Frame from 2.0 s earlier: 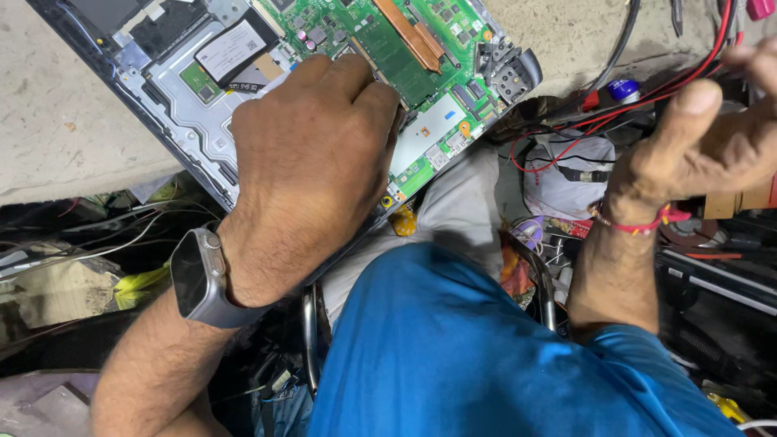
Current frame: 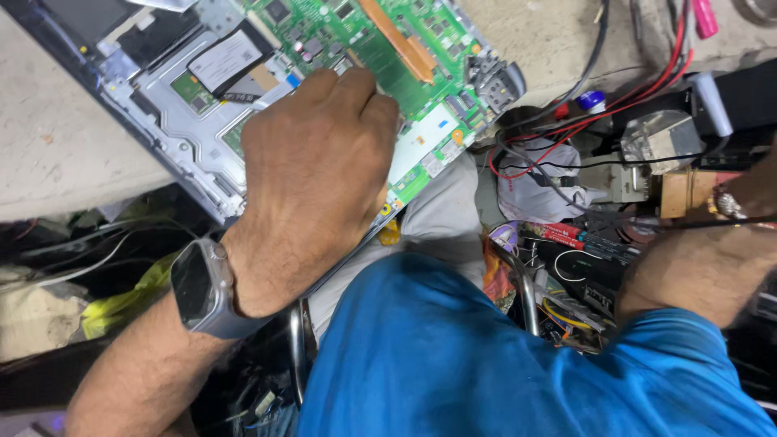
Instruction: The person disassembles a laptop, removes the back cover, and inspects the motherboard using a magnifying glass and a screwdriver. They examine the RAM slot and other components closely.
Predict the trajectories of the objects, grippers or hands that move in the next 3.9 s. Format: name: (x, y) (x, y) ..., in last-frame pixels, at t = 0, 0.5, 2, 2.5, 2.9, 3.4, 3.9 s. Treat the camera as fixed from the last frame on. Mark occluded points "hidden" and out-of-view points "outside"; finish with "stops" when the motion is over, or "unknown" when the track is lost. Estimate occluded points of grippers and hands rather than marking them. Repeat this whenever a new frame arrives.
yellow-handled soldering iron: hidden hidden hidden (680, 10) (566, 63) (534, 55) (516, 55)

